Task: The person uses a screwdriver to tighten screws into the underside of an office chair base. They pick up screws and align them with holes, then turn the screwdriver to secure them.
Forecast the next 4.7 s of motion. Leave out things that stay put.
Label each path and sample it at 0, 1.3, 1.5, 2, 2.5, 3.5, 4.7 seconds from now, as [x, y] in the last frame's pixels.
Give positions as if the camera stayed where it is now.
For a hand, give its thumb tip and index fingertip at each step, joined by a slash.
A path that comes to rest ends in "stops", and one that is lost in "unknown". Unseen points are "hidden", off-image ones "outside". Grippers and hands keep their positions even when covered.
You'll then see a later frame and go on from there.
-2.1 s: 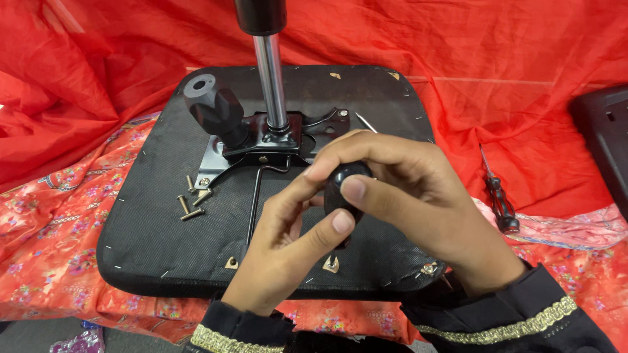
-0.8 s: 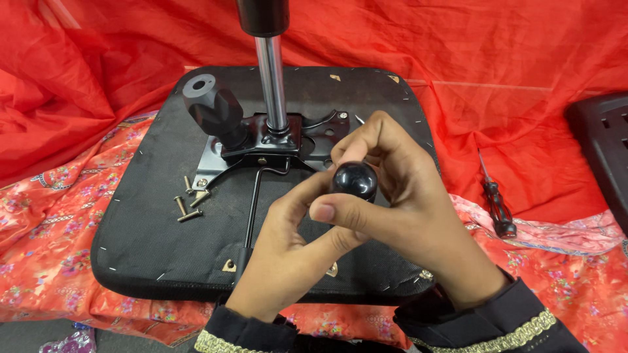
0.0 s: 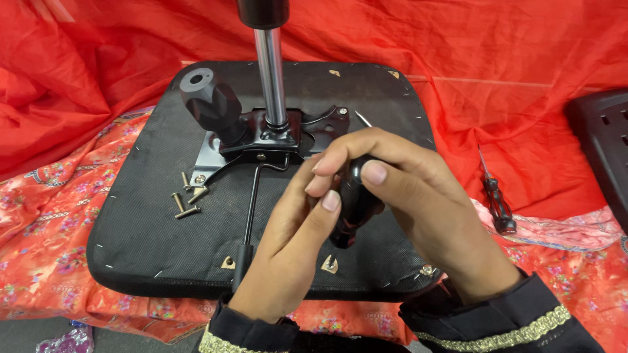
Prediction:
large black-handled screwdriver: [353, 206] [361, 199] [364, 199] [354, 201] [350, 198] [348, 204] [346, 189]
left hand: [340, 202]/[344, 162] [393, 248]/[365, 174] [364, 220]/[349, 169] [374, 229]/[359, 175] [371, 235]/[354, 188] [370, 237]/[352, 205] [350, 218]/[344, 183]
right hand: [364, 168]/[335, 168] [323, 202]/[348, 149] [364, 188]/[345, 164] [355, 170]/[336, 141] [324, 195]/[336, 162] [318, 225]/[331, 164] [336, 187]/[325, 144]

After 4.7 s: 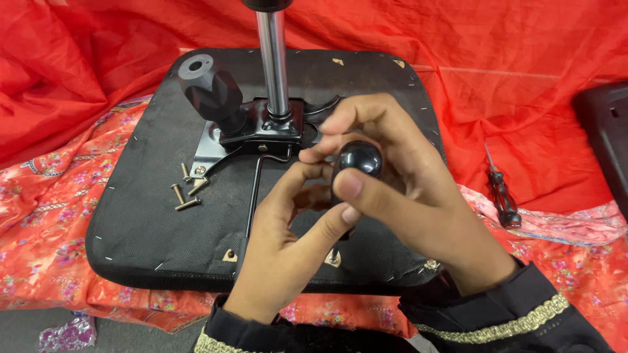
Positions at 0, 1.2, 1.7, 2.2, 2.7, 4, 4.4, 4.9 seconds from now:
large black-handled screwdriver: [351, 181] [343, 195] [333, 207] [331, 208] [340, 199] [395, 147] [371, 156] [371, 158]
silver screw: [334, 257] [338, 260] [332, 278] [330, 272] [334, 275] [312, 269] stops
silver screw: [187, 204] [187, 204] [187, 204] [187, 204] [187, 204] [187, 204] [175, 218] [220, 255]
left hand: [355, 211]/[349, 175] [362, 234]/[343, 195] [321, 272]/[322, 246] [331, 267]/[336, 255] [332, 265]/[336, 249] [198, 233]/[195, 208] [212, 219]/[204, 208] [247, 248]/[250, 237]
right hand: [343, 179]/[332, 134] [366, 177]/[327, 164] [344, 187]/[311, 157] [340, 198]/[307, 153] [342, 182]/[325, 130] [416, 111]/[430, 89] [396, 120]/[407, 107] [403, 121]/[412, 108]

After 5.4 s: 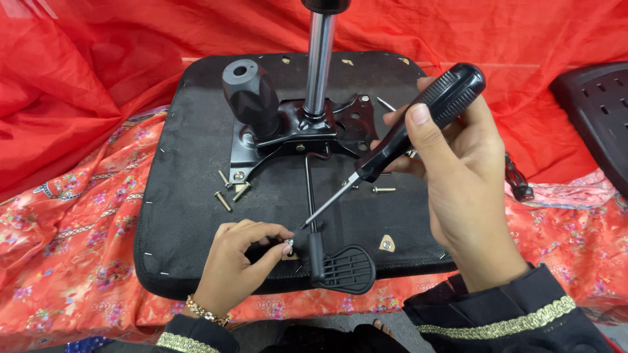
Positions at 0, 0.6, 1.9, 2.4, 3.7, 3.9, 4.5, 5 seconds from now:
large black-handled screwdriver: [392, 145] [350, 166] [338, 164] [331, 163] [286, 175] [299, 179] [299, 176] [294, 180]
silver screw: [290, 247] [289, 248] [290, 240] [290, 241] [287, 228] [290, 226] [287, 228] [287, 234]
left hand: [288, 248]/[289, 238] [290, 256]/[289, 242] [293, 252]/[291, 244] [296, 254]/[292, 246] [300, 258]/[287, 250] [295, 254]/[296, 243] [294, 255]/[297, 244] [300, 260]/[287, 249]
right hand: [418, 110]/[423, 86] [353, 145]/[365, 108] [328, 156]/[341, 111] [320, 162]/[324, 107] [287, 175]/[265, 107] [263, 198]/[253, 121] [288, 186]/[258, 118] [305, 177]/[269, 130]

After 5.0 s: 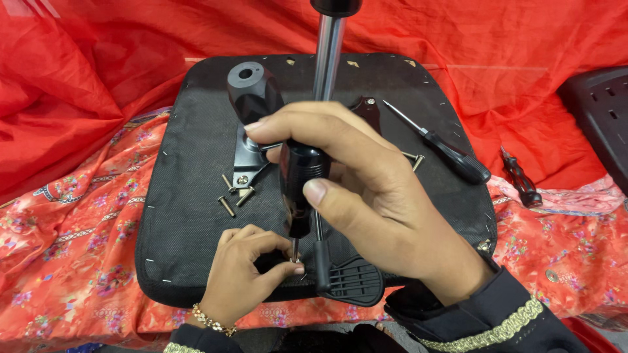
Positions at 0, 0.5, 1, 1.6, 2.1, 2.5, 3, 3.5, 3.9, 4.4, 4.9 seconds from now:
left hand: [301, 270]/[287, 259] [301, 271]/[286, 259] [300, 277]/[292, 253] [301, 272]/[293, 249] [296, 266]/[302, 257] [299, 270]/[292, 257] [301, 270]/[287, 258] [293, 269]/[299, 249] [299, 268]/[294, 252] [299, 269]/[284, 258] [307, 272]/[289, 244]
right hand: [311, 193]/[275, 142] [303, 215]/[259, 141] [306, 193]/[273, 131] [286, 209]/[286, 134] [281, 213]/[281, 138] [301, 204]/[276, 142] [296, 204]/[274, 136] [304, 196]/[280, 133] [303, 207]/[260, 148] [282, 211]/[253, 138] [267, 220]/[252, 157]

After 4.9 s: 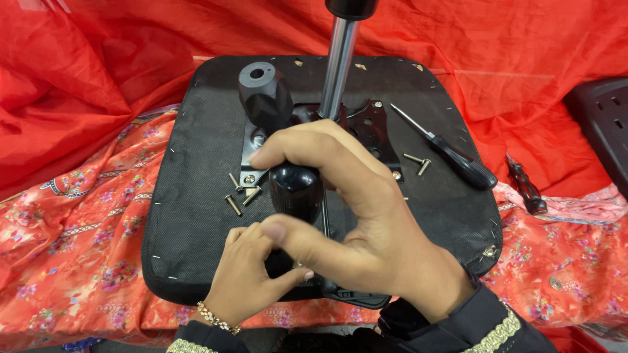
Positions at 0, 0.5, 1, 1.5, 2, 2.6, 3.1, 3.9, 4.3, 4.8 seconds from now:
large black-handled screwdriver: [296, 204] [304, 205] [298, 204] [308, 203] [310, 207] [299, 211] [293, 210] [301, 206] [312, 209] [311, 208]
left hand: [309, 275]/[291, 246] [302, 273]/[288, 256] [303, 269]/[295, 254] [306, 275]/[290, 263] [304, 275]/[290, 251] [302, 270]/[288, 250] [307, 272]/[280, 255] [302, 270]/[298, 257] [309, 270]/[289, 237] [303, 263]/[297, 249]
right hand: [275, 223]/[262, 159] [273, 231]/[264, 155] [271, 229]/[262, 160] [271, 211]/[265, 159] [271, 223]/[272, 172] [257, 240]/[257, 171] [266, 234]/[267, 162] [294, 222]/[272, 156] [274, 230]/[274, 159] [275, 236]/[270, 160]

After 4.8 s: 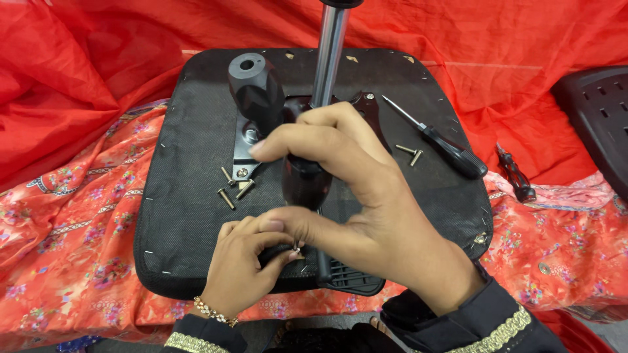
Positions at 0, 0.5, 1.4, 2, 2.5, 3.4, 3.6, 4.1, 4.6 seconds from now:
large black-handled screwdriver: [304, 194] [308, 194] [314, 183] [295, 177] [298, 172] [288, 184] [281, 188] [302, 188] [295, 185]
left hand: [297, 254]/[291, 241] [301, 262]/[286, 250] [311, 231]/[293, 179] [307, 212]/[296, 163] [299, 214]/[295, 154] [307, 261]/[301, 248] [302, 258]/[297, 249] [300, 261]/[293, 251] [299, 258]/[289, 236]
right hand: [269, 223]/[262, 146] [268, 206]/[265, 142] [268, 209]/[303, 151] [285, 168]/[281, 128] [282, 174]/[265, 120] [299, 183]/[267, 129] [279, 205]/[283, 112] [304, 187]/[287, 136] [302, 172]/[282, 120]

